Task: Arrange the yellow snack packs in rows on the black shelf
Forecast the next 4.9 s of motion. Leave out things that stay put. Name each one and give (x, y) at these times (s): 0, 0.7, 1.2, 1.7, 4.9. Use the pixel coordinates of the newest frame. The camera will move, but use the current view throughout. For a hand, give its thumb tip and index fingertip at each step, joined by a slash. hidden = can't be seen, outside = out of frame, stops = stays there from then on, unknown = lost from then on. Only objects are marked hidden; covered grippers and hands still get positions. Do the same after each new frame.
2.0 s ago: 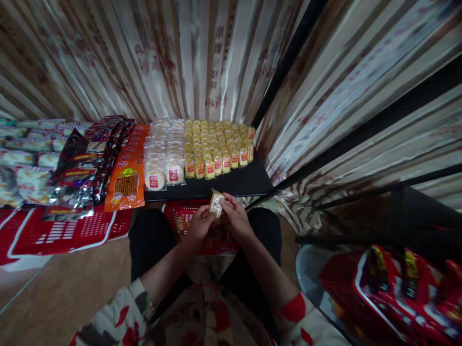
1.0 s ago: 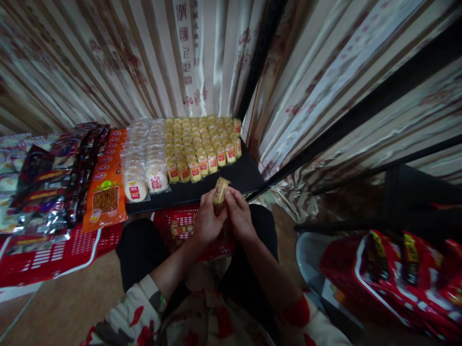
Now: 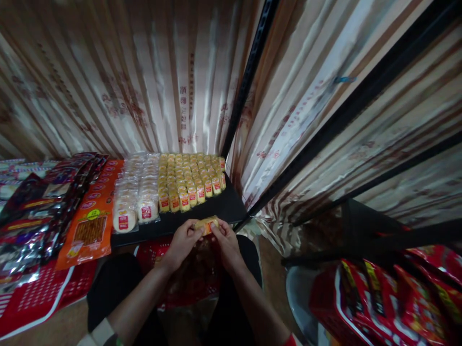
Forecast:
yellow snack pack with red label: (206, 226) (218, 189) (230, 166) (226, 162) (224, 165)
left hand: (206, 229)/(204, 227) (213, 187)/(212, 182) (228, 164)/(230, 162) (225, 159)/(226, 157) (161, 269)/(163, 266)
right hand: (212, 225)/(212, 221) (232, 190)/(230, 186) (231, 182)/(227, 180) (226, 179)/(225, 178) unknown

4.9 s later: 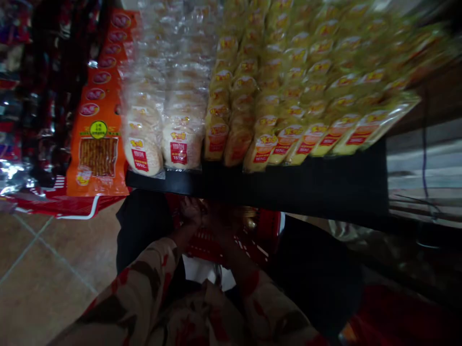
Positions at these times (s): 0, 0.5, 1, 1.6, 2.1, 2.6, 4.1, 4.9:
yellow snack pack with red label: hidden hidden hidden (224, 227) (386, 158) outside outside hidden

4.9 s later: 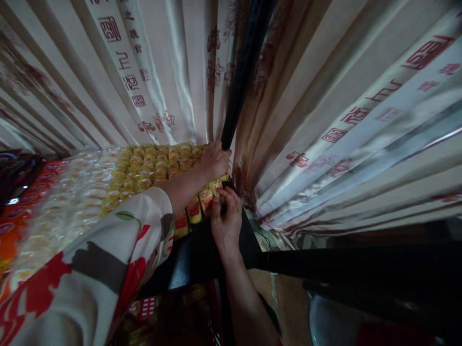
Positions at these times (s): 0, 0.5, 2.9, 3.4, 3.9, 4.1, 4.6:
yellow snack pack with red label: hidden hidden hidden hidden outside outside (126, 338)
right hand: (218, 200)/(217, 191) (230, 199)/(225, 194) (153, 338)/(151, 333) unknown

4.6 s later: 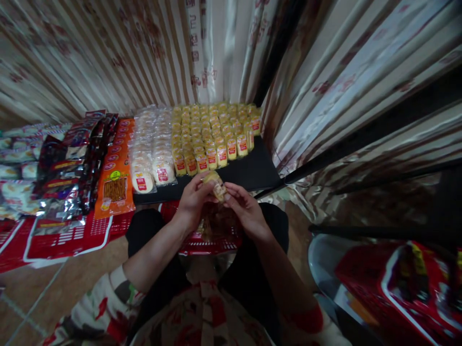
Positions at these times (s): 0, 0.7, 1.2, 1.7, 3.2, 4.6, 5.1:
yellow snack pack with red label: (215, 186) (222, 190) (225, 184) (246, 147) (265, 128) (259, 131) (259, 131)
left hand: (218, 182)/(215, 175) (221, 185)/(218, 176) (226, 186)/(223, 166) (243, 145)/(238, 124) (263, 123)/(265, 124) (199, 223)/(204, 224) (206, 230)/(210, 223)
right hand: (226, 196)/(225, 185) (232, 200)/(233, 191) (240, 192)/(238, 189) (264, 156)/(260, 149) (260, 143)/(264, 135) (212, 204)/(210, 211) unknown

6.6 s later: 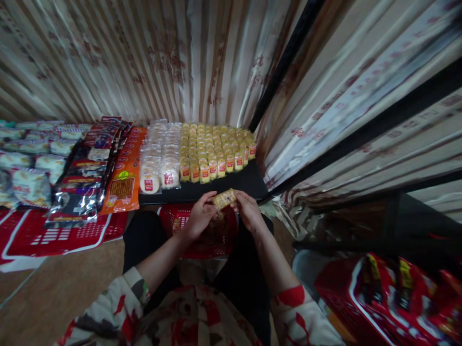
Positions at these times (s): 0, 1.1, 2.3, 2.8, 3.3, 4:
yellow snack pack with red label: (224, 199) (229, 193) (249, 179) (260, 158) (257, 155) (257, 153)
left hand: (219, 207)/(218, 194) (222, 192)/(223, 196) (242, 183)/(243, 186) (256, 167)/(261, 166) (266, 168)/(269, 159) (256, 165)/(258, 161)
right hand: (233, 194)/(230, 193) (238, 190)/(234, 192) (247, 182)/(249, 178) unknown

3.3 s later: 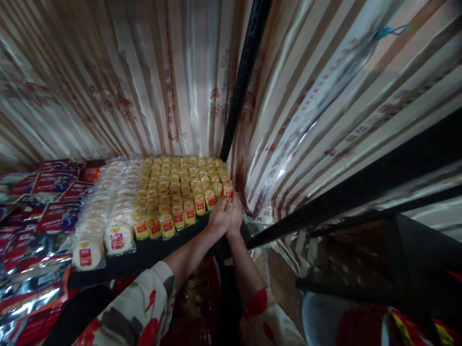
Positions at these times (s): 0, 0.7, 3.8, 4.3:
left hand: (241, 205)/(243, 192) (228, 204)/(231, 197) (163, 280)/(167, 279) (162, 309)/(166, 302)
right hand: (230, 203)/(232, 191) (226, 206)/(229, 193) (159, 293)/(160, 285) (152, 330)/(154, 304)

